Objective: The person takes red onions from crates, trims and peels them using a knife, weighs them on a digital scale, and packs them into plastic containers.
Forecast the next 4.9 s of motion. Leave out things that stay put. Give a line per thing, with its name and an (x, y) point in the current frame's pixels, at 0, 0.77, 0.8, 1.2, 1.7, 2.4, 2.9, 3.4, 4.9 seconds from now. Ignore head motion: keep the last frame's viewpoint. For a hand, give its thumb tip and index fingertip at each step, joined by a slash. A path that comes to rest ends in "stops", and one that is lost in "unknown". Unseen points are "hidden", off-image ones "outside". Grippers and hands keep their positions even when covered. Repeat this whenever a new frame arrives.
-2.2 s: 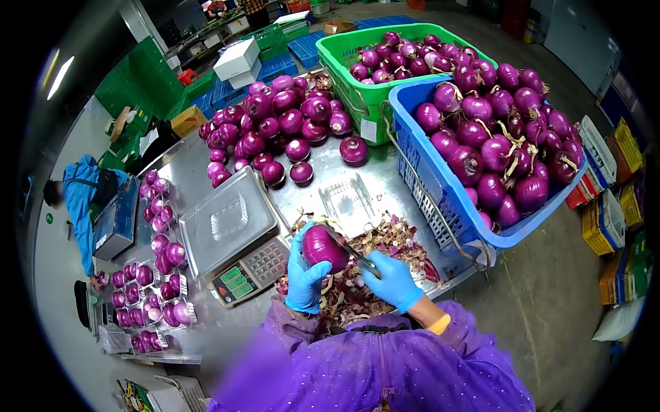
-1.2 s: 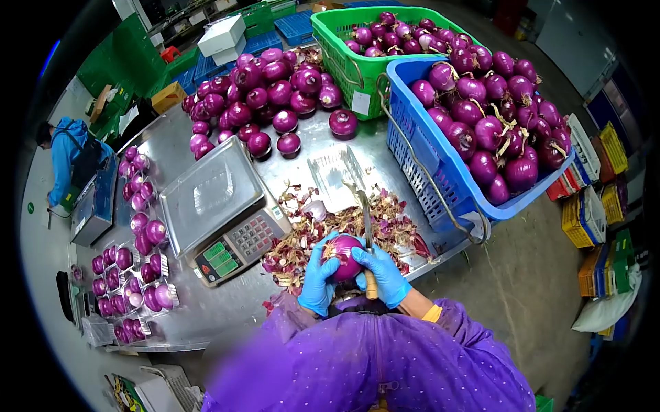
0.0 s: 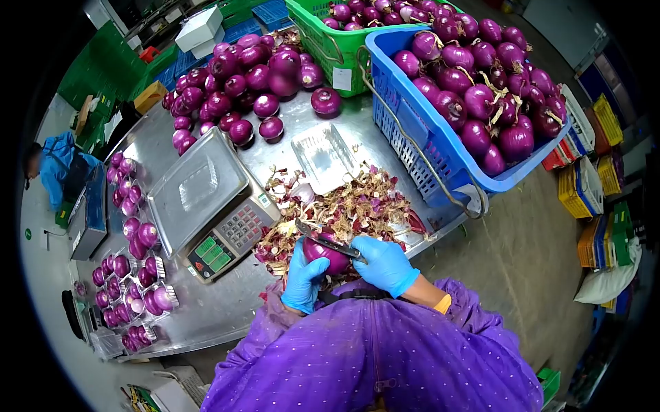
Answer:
dark red onion: (326, 253) (315, 251) (313, 251) (272, 240) (179, 179) (184, 186) stops
curved knife with wooden handle: (332, 244) (323, 222) (322, 224) (368, 224) (370, 250) (445, 263) (429, 235) (381, 176) (353, 207)
bright purple onion: hidden hidden hidden hidden hidden (493, 96) (464, 82) (348, 188) (338, 209)
left hand: (326, 262)/(316, 233) (335, 276)/(303, 226) (334, 276)/(302, 226) (296, 261)/(262, 218) (190, 193)/(174, 175) (469, 115)/(504, 97) (466, 98)/(454, 55) (346, 194)/(335, 169) (355, 231)/(326, 186)
right hand: (355, 261)/(353, 244) (328, 247)/(326, 233) (326, 247)/(326, 233) (361, 239)/(365, 234) (366, 261)/(367, 254) (444, 274)/(430, 277) (422, 257)/(415, 256) (360, 204)/(376, 156) (363, 231)/(364, 227)

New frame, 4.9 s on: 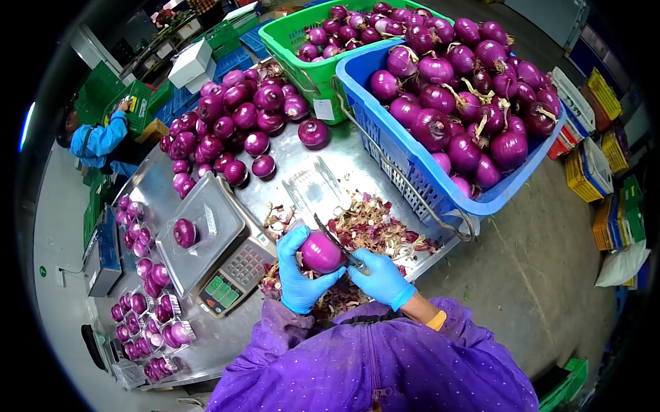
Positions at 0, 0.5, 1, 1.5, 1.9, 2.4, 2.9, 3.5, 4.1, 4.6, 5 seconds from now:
curved knife with wooden handle: (339, 245) (361, 268) (355, 231) (335, 250) (355, 241) (335, 258) (363, 256) (360, 227) (336, 263) (347, 238) (311, 261)
bright purple onion: (322, 251) (322, 264) (321, 259) (321, 261) (317, 261) (324, 263) (324, 268) (327, 269) (309, 260) (311, 260) (298, 263)
left hand: (342, 270)/(306, 233) (341, 278)/(304, 252) (321, 281)/(303, 231) (336, 282)/(317, 238) (296, 254)/(328, 249) (298, 252)/(328, 251) (319, 276)/(320, 247) (343, 292)/(317, 243) (331, 282)/(288, 239) (328, 285)/(291, 237) (306, 274)/(289, 244)
right hand: (351, 268)/(353, 262) (360, 279)/(364, 277) (347, 268)/(346, 228) (339, 263)/(338, 249) (362, 263)/(363, 245) (355, 275)/(354, 264) (363, 263)/(357, 252) (361, 251)/(361, 246) (342, 277)/(346, 272) (338, 253)/(322, 250) (334, 273)/(330, 262)

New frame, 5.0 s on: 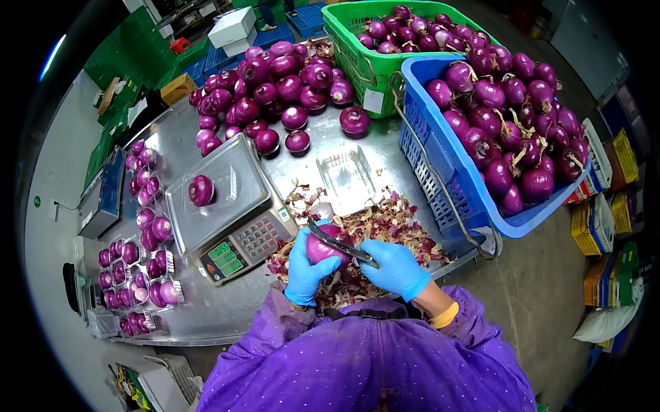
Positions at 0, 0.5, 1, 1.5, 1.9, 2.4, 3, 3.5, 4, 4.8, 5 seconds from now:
dark red onion: (201, 191) (201, 191) (201, 191) (201, 191) (201, 191) (203, 182) (218, 209) (207, 193) (171, 165) (181, 175) (181, 175)
curved knife with wooden handle: (341, 246) (393, 262) (385, 266) (370, 264) (347, 253) (352, 253) (349, 254) (353, 254) (356, 252) (366, 240) (401, 249)
bright purple onion: (328, 246) (270, 230) (217, 190) (215, 189) (215, 189) (217, 187) (216, 180) (200, 167) (160, 155) (173, 170) (173, 170)
clear plastic container: (213, 187) (213, 187) (213, 187) (213, 187) (213, 187) (214, 190) (217, 195) (203, 182) (165, 162) (176, 173) (176, 173)
left hand: (340, 259)/(324, 225) (289, 240)/(257, 208) (219, 195)/(204, 170) (162, 210)/(152, 201) (218, 194)/(193, 171) (213, 185)/(207, 160) (199, 196)/(200, 185) (178, 188)/(180, 177) (151, 174)/(151, 172) (280, 162)/(281, 143) (363, 218)/(363, 203)
right hand: (362, 263)/(360, 252) (390, 270)/(391, 264) (381, 277)/(382, 275) (364, 268)/(363, 268) (342, 258)/(339, 257) (346, 259)/(347, 260) (345, 260)/(343, 261) (344, 258)/(344, 260) (348, 256)/(350, 259) (354, 246)/(352, 246) (388, 250)/(386, 248)

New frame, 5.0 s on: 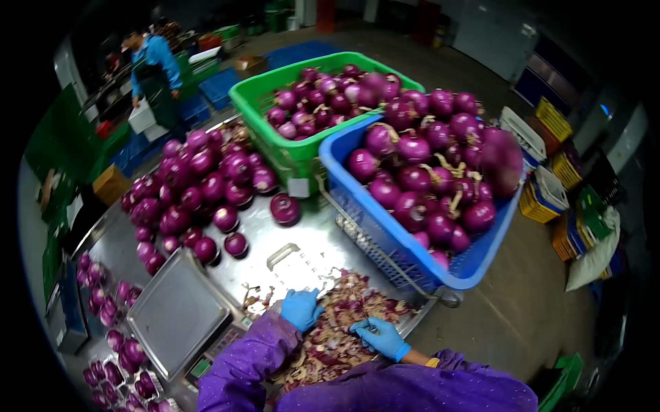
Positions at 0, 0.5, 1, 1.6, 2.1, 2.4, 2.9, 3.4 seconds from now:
curved knife with wooden handle: (368, 325) (383, 314) (381, 318) (383, 320) (396, 309) (364, 286) (344, 301) (366, 328)
clear plastic container: (293, 270) (292, 260) (205, 309) stops
red onion with dry stem: (414, 148) (414, 148) (414, 148) (419, 148) (363, 215) (341, 293) (341, 315) (352, 334)
left hand: (323, 306)/(317, 293) (317, 281)/(304, 284) (269, 222)/(243, 193) (415, 161)/(418, 137) (378, 236)/(346, 187) (359, 310)/(319, 275) (369, 331)/(314, 296) (375, 348)/(329, 319)
right hand: (357, 331)/(354, 328) (376, 320)/(372, 317) (375, 326)/(374, 323) (380, 326)/(374, 317) (390, 315)/(383, 311) (379, 306)/(376, 300) (365, 319)/(362, 311) (368, 337)/(368, 331)

